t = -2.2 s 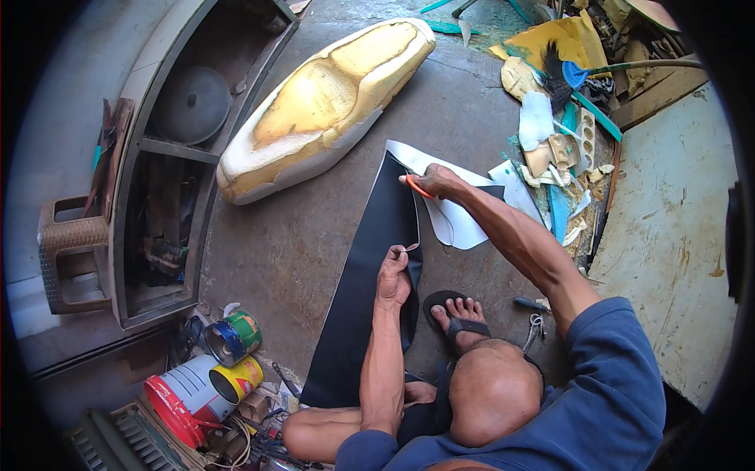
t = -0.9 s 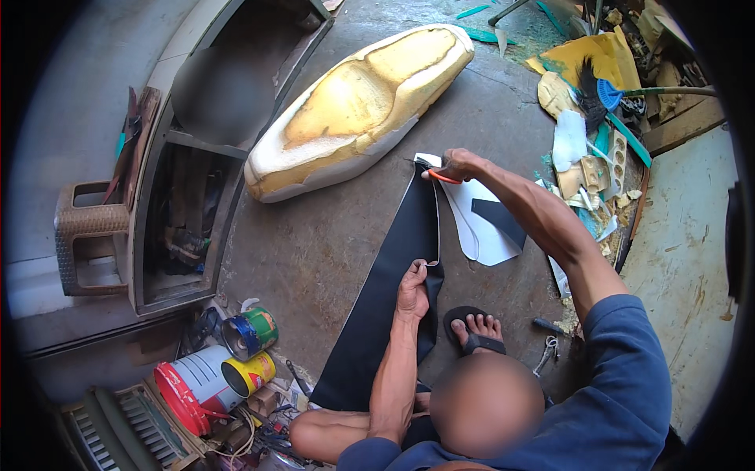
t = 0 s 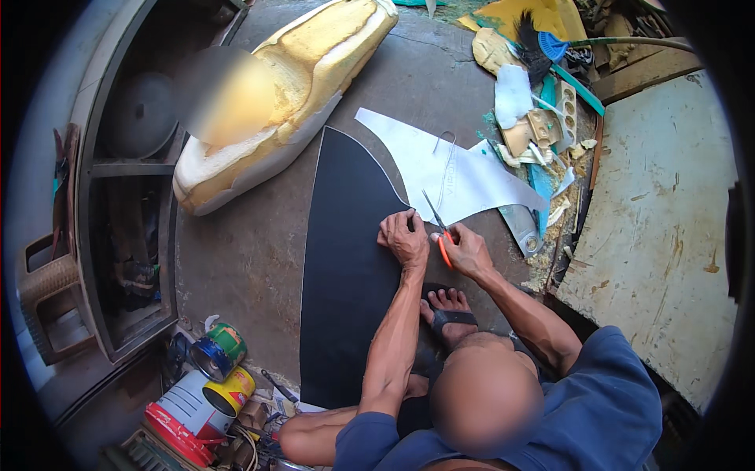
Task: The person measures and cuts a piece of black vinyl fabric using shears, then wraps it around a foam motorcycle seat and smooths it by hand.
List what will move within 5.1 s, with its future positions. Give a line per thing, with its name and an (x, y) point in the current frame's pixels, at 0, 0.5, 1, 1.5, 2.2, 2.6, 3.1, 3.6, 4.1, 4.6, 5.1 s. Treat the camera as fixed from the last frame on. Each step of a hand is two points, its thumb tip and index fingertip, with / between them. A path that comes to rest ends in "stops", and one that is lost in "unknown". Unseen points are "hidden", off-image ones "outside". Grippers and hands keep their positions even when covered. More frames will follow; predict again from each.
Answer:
orange-handled shears: (442, 233) (426, 241) (427, 239) (483, 271) stops
large black vinyl sheet: (348, 265) (349, 265) (349, 264) (380, 273) (406, 266) (528, 273) hidden hidden hidden (110, 132) hidden
yellow foam motorcycle seat: (277, 100) (277, 100) (277, 100) (277, 100) (305, 107) (288, 154) (384, 281) stops
left hand: (416, 214)/(412, 213) (415, 219)/(412, 214) (415, 218)/(411, 215) (376, 203)/(369, 190) (284, 200)/(252, 195) (341, 234)/(319, 217) unknown
right hand: (435, 235)/(450, 235) (419, 238)/(437, 249) (420, 239)/(433, 249) (446, 232)/(438, 220) (477, 262)/(464, 250) (561, 159)/(525, 195) unknown

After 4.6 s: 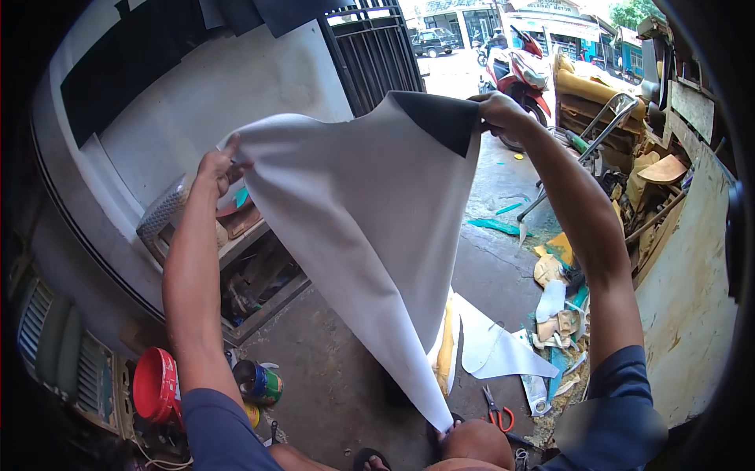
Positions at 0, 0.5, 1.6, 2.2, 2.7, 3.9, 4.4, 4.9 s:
large black vinyl sheet: (372, 218) (344, 170) (405, 263) (411, 320) (411, 329) (422, 328) stops
left hand: (238, 132)/(240, 144) (208, 224)/(206, 210) (295, 292)/(319, 292) (333, 375)/(343, 371) (366, 402)/(375, 403) (381, 405)/(393, 401) (390, 409)/(397, 413) (403, 403)/(406, 403)
right hand: (468, 110)/(462, 111) (497, 109)/(490, 98) (479, 238)/(480, 240) (499, 346)/(499, 349) (486, 372)/(488, 375) (468, 384)/(466, 382) (464, 396)/(461, 400) (459, 390)/(454, 392)

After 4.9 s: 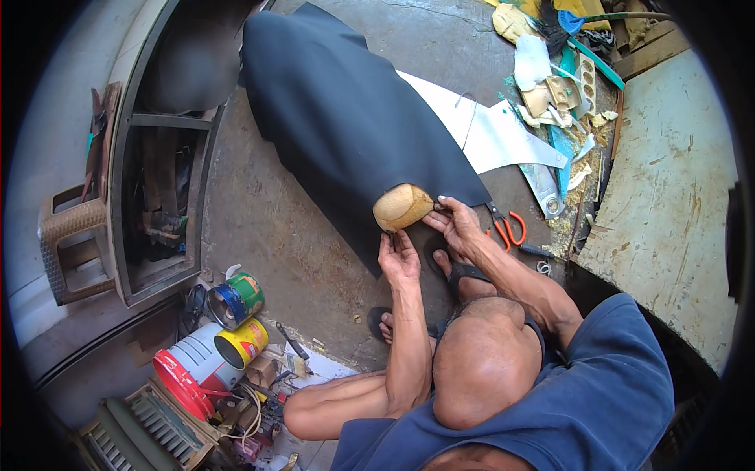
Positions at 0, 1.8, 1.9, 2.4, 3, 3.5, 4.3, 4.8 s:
large black vinyl sheet: (354, 130) (335, 126) (346, 120) (332, 99) (309, 98) stops
small white-backed vinyl piece: (490, 134) (490, 134) (490, 134) (490, 134) (431, 92) (392, 185) (400, 197) (401, 199)
left hand: (381, 233)/(384, 228) (372, 115)/(345, 92) (374, 111)/(347, 88) (314, 63)/(294, 55) (348, 148)/(324, 124) (373, 222)/(389, 209) (415, 216)/(387, 204) (417, 218)/(387, 208)
right hand: (442, 197)/(436, 200) (255, 49)/(275, 45) (258, 44)/(270, 39) (440, 69)/(444, 56) (446, 85)/(450, 74) (412, 235)/(405, 218) (427, 177)/(431, 171) (425, 176)/(431, 168)

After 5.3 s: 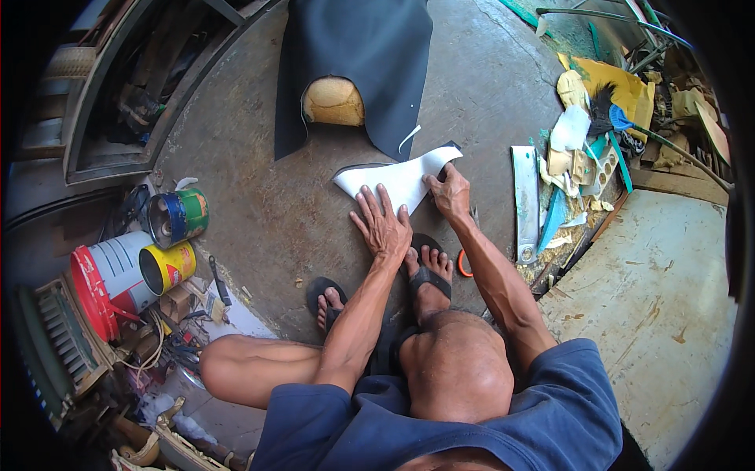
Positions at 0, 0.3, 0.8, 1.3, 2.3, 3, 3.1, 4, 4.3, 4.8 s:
orange-handled shears: (466, 257) (474, 242) (465, 237) (441, 223) (425, 214) (423, 213) (420, 220) (429, 267) (420, 264) (419, 255)
small white-backed vinyl piece: (398, 183) (398, 182) (401, 181) (400, 183) (399, 186) (397, 189) (397, 192) (385, 221) stops
right hand: (428, 177)/(438, 177) (468, 256)/(481, 241) (473, 250)/(486, 238) (439, 226)/(461, 222) (425, 224)/(444, 210) (422, 217)/(444, 225) (422, 222)/(441, 235) (430, 272)/(446, 265) (422, 269)/(441, 264) (422, 264)/(437, 260)

